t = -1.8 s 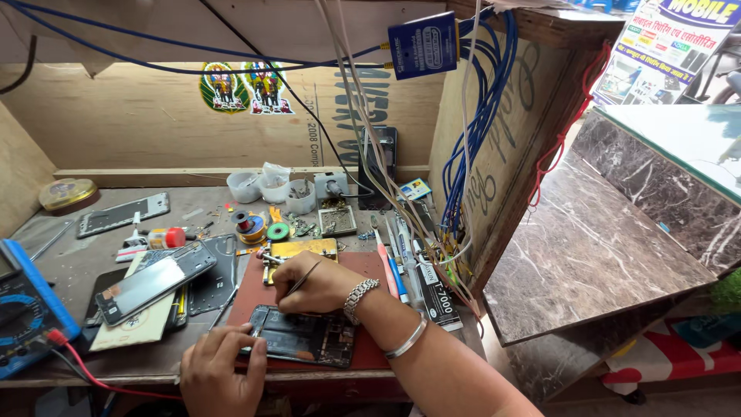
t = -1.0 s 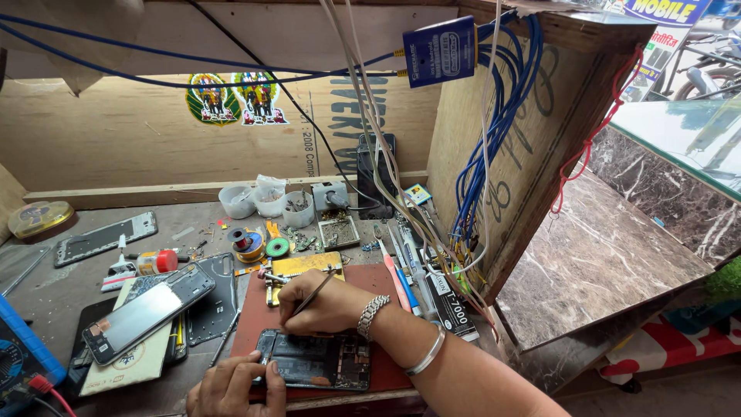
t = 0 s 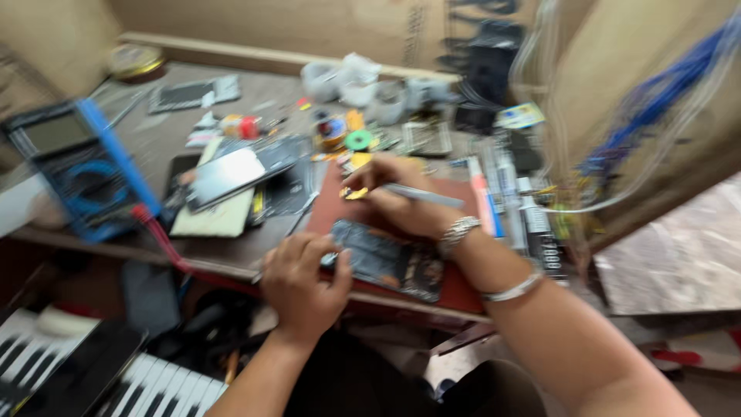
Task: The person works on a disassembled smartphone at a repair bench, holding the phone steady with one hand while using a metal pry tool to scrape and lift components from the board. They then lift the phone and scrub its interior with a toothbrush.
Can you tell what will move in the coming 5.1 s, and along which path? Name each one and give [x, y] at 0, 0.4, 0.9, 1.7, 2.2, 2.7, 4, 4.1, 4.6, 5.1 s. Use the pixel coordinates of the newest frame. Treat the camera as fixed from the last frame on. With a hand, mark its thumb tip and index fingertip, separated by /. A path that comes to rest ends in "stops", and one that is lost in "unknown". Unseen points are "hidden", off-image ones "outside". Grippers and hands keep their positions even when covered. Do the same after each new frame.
left hand: [343, 252]/[331, 251] [351, 251]/[337, 239] [352, 248]/[342, 242] [351, 248]/[343, 244] [350, 249]/[343, 245] [348, 250]/[343, 245] [350, 249]/[337, 235] stops
right hand: [372, 195]/[371, 190] [368, 205]/[369, 194] [374, 217]/[379, 214] [373, 217]/[376, 212] [368, 218]/[370, 214] [365, 207]/[368, 203] [369, 215]/[375, 210] stops

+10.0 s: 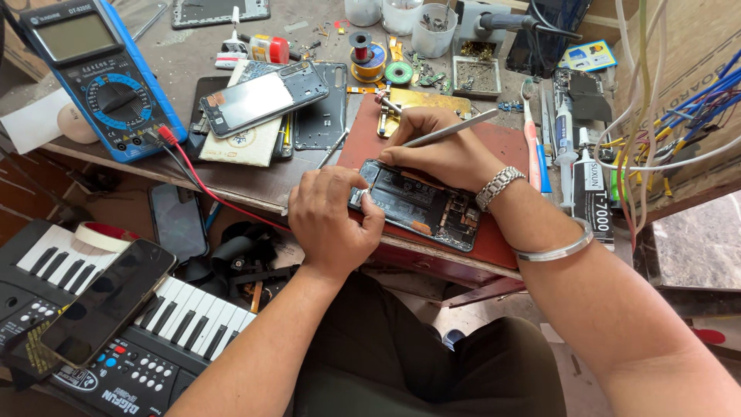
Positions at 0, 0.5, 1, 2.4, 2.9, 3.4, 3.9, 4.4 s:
flat metal pry tool: [439, 133] [441, 136] [435, 130] [427, 125] [417, 122] [415, 120] [418, 122] [434, 121]
left hand: [366, 196]/[360, 186] [368, 197]/[362, 185] [368, 194]/[359, 183] [357, 188]/[349, 177] [349, 154]/[346, 142] [349, 146]/[342, 142] [339, 133]/[332, 133] [401, 281]/[388, 274]
right hand: [385, 155]/[397, 154] [386, 156]/[399, 159] [385, 157]/[389, 155] [378, 145]/[383, 143] [385, 128]/[382, 120] [378, 124]/[383, 115] [382, 124]/[387, 115] [395, 119]/[400, 112]

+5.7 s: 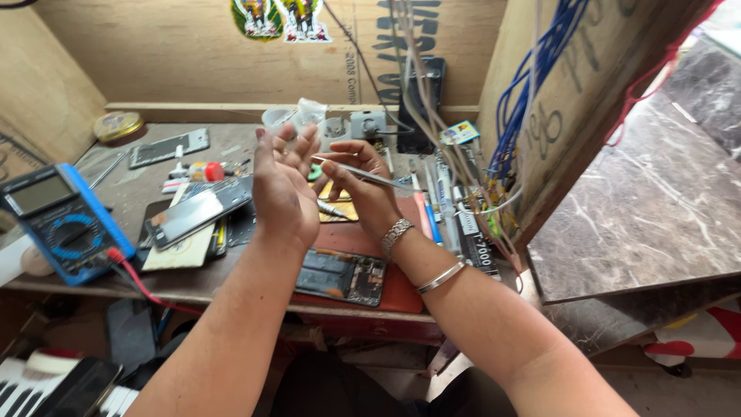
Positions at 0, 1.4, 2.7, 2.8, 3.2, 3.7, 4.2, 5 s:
flat metal pry tool: [361, 173] [375, 221] [371, 219] [368, 218] [367, 219] [363, 208] [359, 210] [353, 221]
opened black smartphone with exposed board: [333, 276] [355, 273] stops
left hand: [263, 136]/[294, 129] [328, 296]/[315, 286] [326, 294]/[314, 288] stops
right hand: [331, 164]/[336, 151] [337, 247]/[341, 241] [332, 243]/[337, 238] [330, 243]/[338, 237] [328, 244]/[333, 239] [328, 236]/[333, 234] [325, 238]/[331, 236] [319, 252]/[324, 249]

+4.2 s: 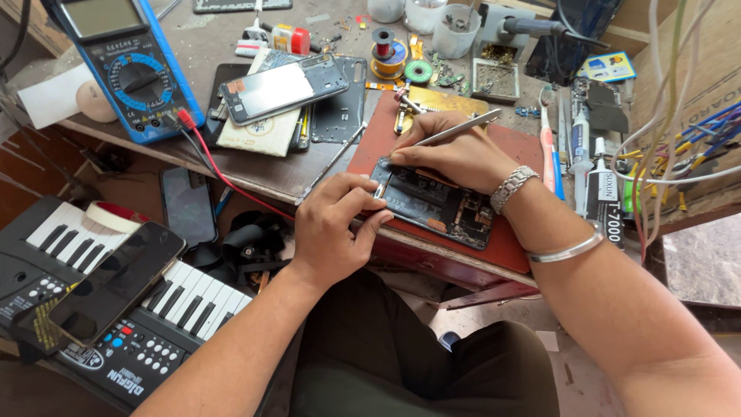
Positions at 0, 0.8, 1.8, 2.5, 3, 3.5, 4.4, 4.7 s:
right hand: [399, 156]/[403, 155] [392, 171]/[395, 168] [395, 158]/[398, 155] [403, 157]/[407, 158] [404, 157]/[402, 153] [397, 156]/[397, 153] stops

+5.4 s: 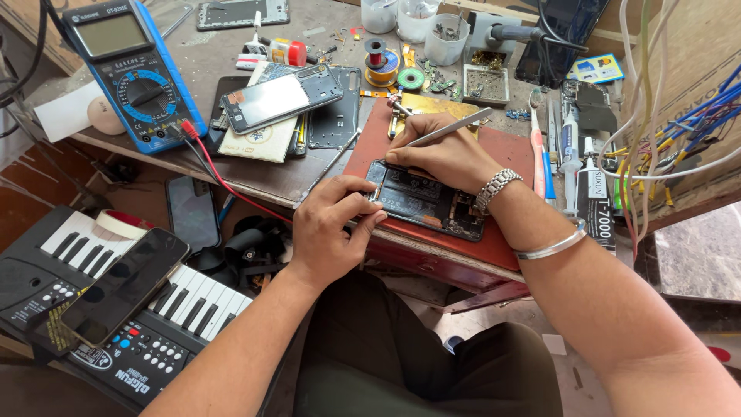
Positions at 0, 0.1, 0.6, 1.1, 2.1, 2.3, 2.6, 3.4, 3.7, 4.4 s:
flat metal pry tool: [437, 133] [436, 133] [436, 130] [432, 131] [434, 134] [435, 136] [439, 129] [431, 129] [443, 115] [531, 189]
opened black smartphone with exposed board: [423, 200] [422, 201] [422, 200] [421, 200] [423, 201] [423, 201] [424, 201] [423, 199] [422, 194] [414, 172]
left hand: [381, 213]/[374, 210] [381, 213]/[375, 209] [381, 213]/[374, 209] [381, 213]/[374, 209] [381, 212]/[375, 210] [382, 213]/[375, 209] [381, 212]/[374, 209] [382, 212]/[373, 208] [380, 205]/[372, 202] [376, 181]/[367, 178]
right hand: [389, 157]/[394, 156] [390, 157]/[395, 156] [389, 157]/[394, 156] [388, 161]/[389, 158] [387, 157]/[397, 158] [388, 159]/[394, 159] [387, 155]/[400, 156] [386, 158]/[391, 156] [393, 138]/[396, 136] [519, 153]/[499, 152]

